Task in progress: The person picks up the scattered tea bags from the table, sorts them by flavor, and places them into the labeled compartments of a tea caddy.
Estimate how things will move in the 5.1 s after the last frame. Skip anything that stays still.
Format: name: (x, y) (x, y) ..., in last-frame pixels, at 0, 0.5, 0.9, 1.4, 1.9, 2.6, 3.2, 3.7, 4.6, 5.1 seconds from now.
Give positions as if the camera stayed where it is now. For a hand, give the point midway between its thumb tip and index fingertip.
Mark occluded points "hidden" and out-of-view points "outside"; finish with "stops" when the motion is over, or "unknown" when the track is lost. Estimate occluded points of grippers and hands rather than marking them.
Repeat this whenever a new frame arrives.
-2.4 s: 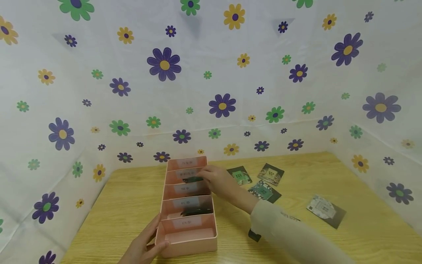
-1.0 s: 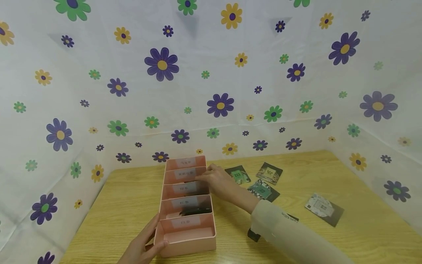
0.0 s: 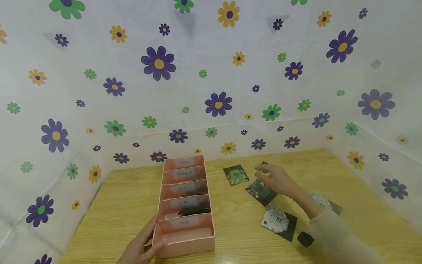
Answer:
teal and black tea bag: (261, 191) (261, 191) (260, 191) (256, 194) (255, 194) (257, 195) (253, 187) (239, 178) (192, 168) (192, 181)
right hand: (255, 170) (265, 181) (259, 193) (253, 197) (257, 186) (255, 189) (254, 175) (242, 167) (200, 161) (201, 178)

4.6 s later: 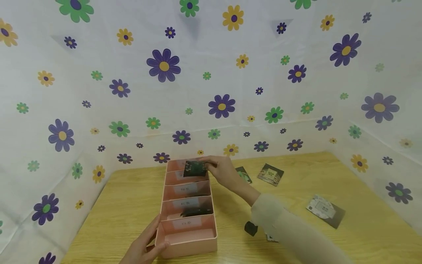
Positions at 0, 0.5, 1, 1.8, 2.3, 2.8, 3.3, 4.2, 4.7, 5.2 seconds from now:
teal and black tea bag: (195, 169) (195, 182) (194, 181) hidden hidden hidden hidden hidden hidden hidden
white and black tea bag: (325, 211) (325, 211) (325, 211) (325, 211) (325, 211) (325, 211) (324, 210) (326, 212) (326, 211) (322, 199)
right hand: (203, 162) (204, 179) (205, 177) (247, 168) (287, 176) (313, 192) (314, 198) (319, 200) (319, 198) (319, 183)

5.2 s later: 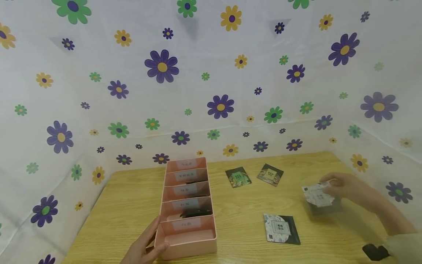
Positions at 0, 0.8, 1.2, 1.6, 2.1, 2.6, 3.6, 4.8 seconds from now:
white and black tea bag: (321, 199) (280, 190) (243, 196) (208, 206) (196, 224) (195, 239) (198, 238) (198, 238)
right hand: (318, 183) (283, 176) (249, 183) (220, 195) (206, 220) (207, 239) (217, 224) (269, 223)

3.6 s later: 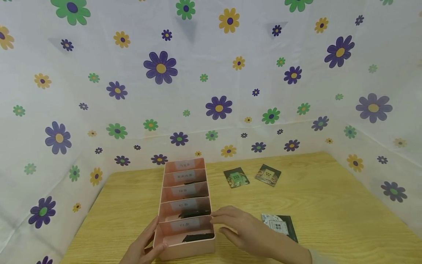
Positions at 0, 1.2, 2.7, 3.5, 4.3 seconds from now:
white and black tea bag: (280, 227) (279, 229) (281, 207) (245, 199) (195, 231)
right hand: (215, 224) (267, 223) (273, 193) (251, 187) (200, 229)

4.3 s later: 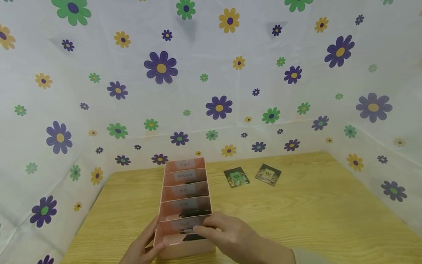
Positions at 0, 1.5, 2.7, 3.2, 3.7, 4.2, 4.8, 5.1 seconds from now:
yellow and black tea bag: (268, 175) (268, 175) (267, 175) (271, 179) (272, 181) (274, 183) (276, 187) (275, 188)
right hand: (201, 228) (235, 181) (265, 174) (269, 178) (269, 172) (269, 178) (275, 178) (275, 177)

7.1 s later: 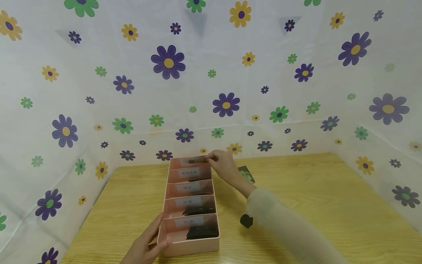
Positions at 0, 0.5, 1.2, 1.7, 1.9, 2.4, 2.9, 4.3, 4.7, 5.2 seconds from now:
green and black tea bag: (245, 174) (245, 174) (245, 174) (245, 174) (245, 174) (242, 176) (242, 176) (249, 184) (252, 187) (254, 191)
right hand: (208, 158) (208, 165) (209, 162) (237, 157) (243, 162) (243, 170) (242, 178) (241, 180) (246, 176) (251, 175)

